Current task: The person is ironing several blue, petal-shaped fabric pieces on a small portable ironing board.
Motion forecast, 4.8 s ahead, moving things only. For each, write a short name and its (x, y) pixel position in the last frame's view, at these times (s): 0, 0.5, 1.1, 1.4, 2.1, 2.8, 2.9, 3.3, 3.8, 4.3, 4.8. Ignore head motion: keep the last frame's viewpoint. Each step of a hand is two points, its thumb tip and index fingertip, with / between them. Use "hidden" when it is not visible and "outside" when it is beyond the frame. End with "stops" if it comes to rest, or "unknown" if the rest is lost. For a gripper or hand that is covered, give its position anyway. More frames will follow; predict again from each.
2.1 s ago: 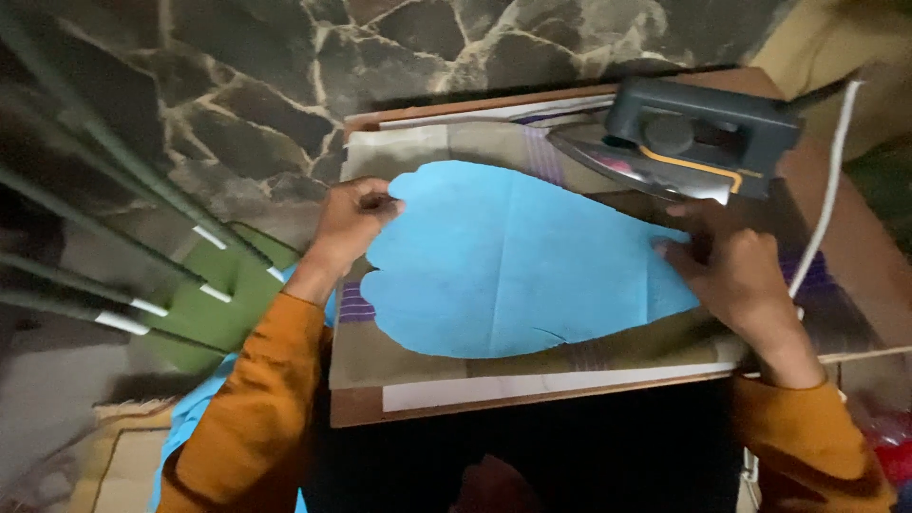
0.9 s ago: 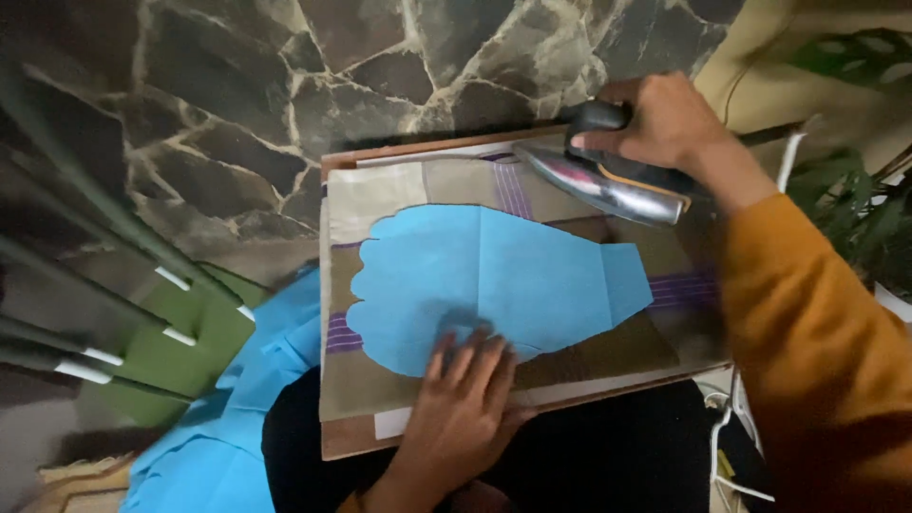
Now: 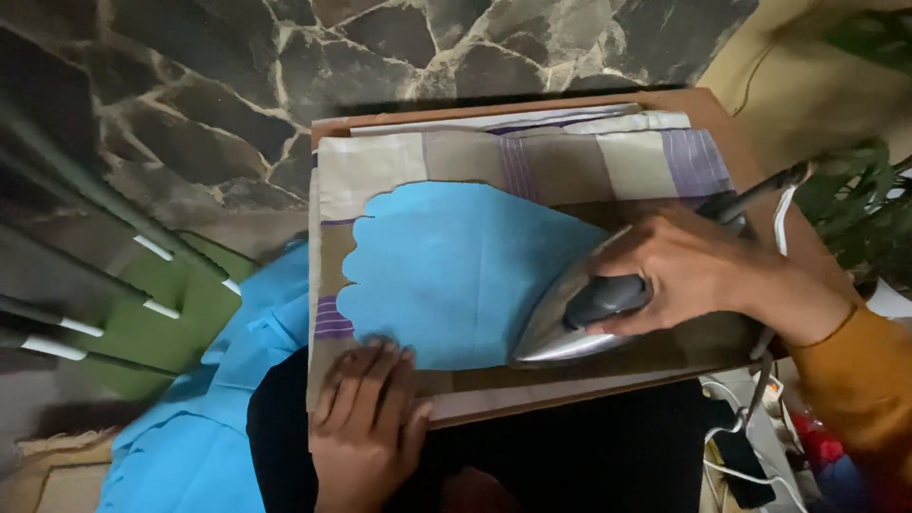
black and silver clothes iron: (606, 299) (619, 284) (593, 306) (619, 272) (402, 308) (618, 309) (639, 303) (603, 314) (415, 307) (448, 325) (505, 294)
left hand: (431, 395)/(413, 357) (422, 393)/(409, 357) (416, 393)/(405, 360) (407, 397)/(393, 361) (349, 422)/(348, 391) (342, 420)/(348, 405) (345, 415)/(349, 405) (413, 405)/(406, 373) (400, 412)/(394, 380) (384, 419)/(381, 398) (450, 394)/(417, 339)
right hand: (596, 328)/(583, 302) (609, 312)/(594, 279) (584, 333)/(586, 308) (591, 283)/(596, 229) (338, 319)/(364, 246) (588, 333)/(591, 268) (617, 328)/(613, 257) (576, 336)/(586, 296) (348, 306)/(405, 273) (384, 341)/(430, 293) (449, 282)/(500, 250)

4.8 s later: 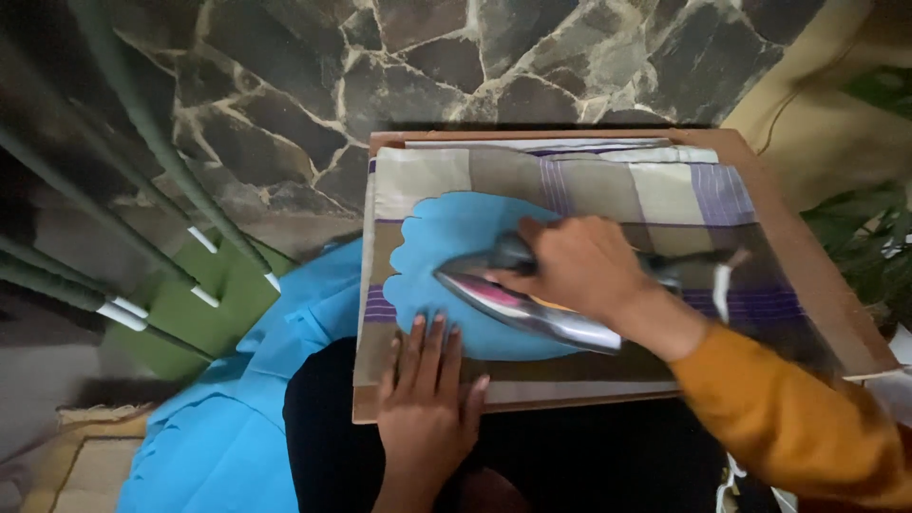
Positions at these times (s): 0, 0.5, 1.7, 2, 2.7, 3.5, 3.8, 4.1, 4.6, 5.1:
black and silver clothes iron: (542, 292) (464, 240) (552, 249) (542, 201) (619, 283) (641, 328) (660, 306) (650, 322) (629, 309) (483, 278)
left hand: (485, 380)/(459, 326) (480, 375)/(457, 329) (478, 328)/(442, 278) (472, 324)/(432, 281) (467, 325)/(428, 277) (457, 322)/(427, 278) (458, 324)/(425, 278) (457, 322)/(425, 277) (449, 322)/(419, 277) (373, 325)/(341, 280)
right hand: (490, 278)/(537, 254) (412, 230)/(461, 210) (507, 241)/(562, 226) (494, 190)/(534, 167) (577, 284)/(611, 251) (612, 348)/(603, 317) (626, 318)/(641, 275) (621, 339)/(621, 313) (594, 326)/(619, 295) (419, 274)/(466, 242)

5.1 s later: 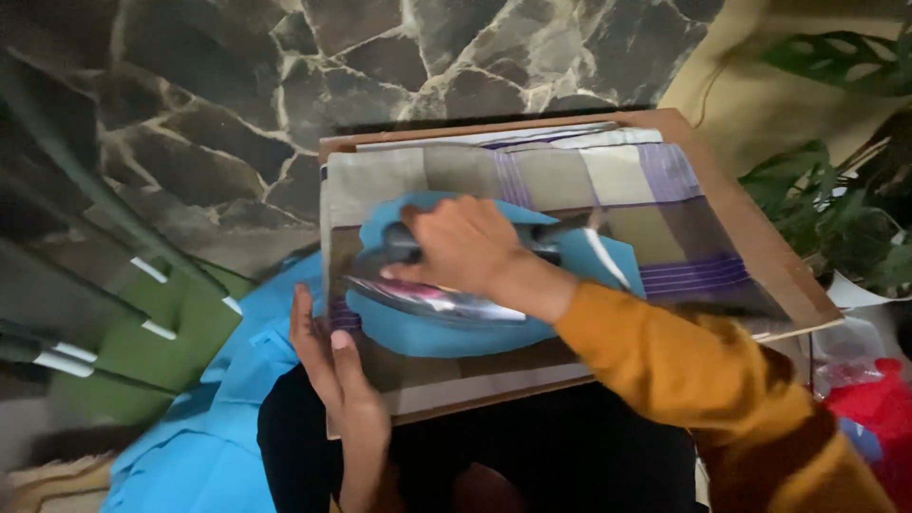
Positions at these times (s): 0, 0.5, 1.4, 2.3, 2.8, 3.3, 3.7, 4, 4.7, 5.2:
black and silver clothes iron: (447, 274) (431, 299) (610, 277) (436, 213) (519, 215) (607, 232) (565, 315) (555, 293) (451, 286) (459, 311)
left hand: (339, 335)/(301, 293) (298, 373)/(266, 332) (425, 327)/(392, 283) (450, 332)/(419, 286) (451, 332)/(421, 285) (449, 331)/(418, 285) (423, 317)/(401, 279) (418, 319)/(395, 280) (343, 343)/(300, 299) (326, 355)/(281, 313)
right hand: (382, 277)/(427, 239) (363, 304)/(400, 273) (574, 288)/(590, 259) (383, 204)/(433, 180) (472, 201)/(524, 180) (567, 239)/(603, 220) (539, 340)/(548, 306) (520, 308)/(545, 280) (388, 297)/(429, 252) (393, 340)/(426, 291)

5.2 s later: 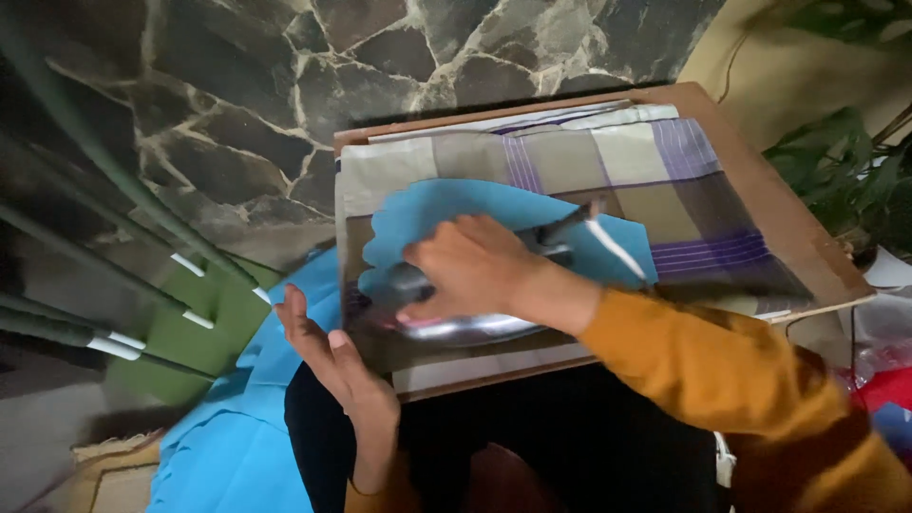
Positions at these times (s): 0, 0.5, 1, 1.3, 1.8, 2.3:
black and silver clothes iron: (463, 292) (535, 267) (466, 205) (535, 239) (590, 194) (623, 160)
left hand: (335, 333)/(295, 296) (446, 314)/(412, 270) (455, 320)/(423, 276) (453, 319)/(423, 275) (455, 322)/(425, 276) (428, 298)/(403, 242)
right hand: (400, 320)/(431, 274) (483, 260)/(540, 233) (415, 198)/(470, 177) (485, 229)/(547, 221) (540, 185)/(604, 170) (568, 154)/(611, 112)

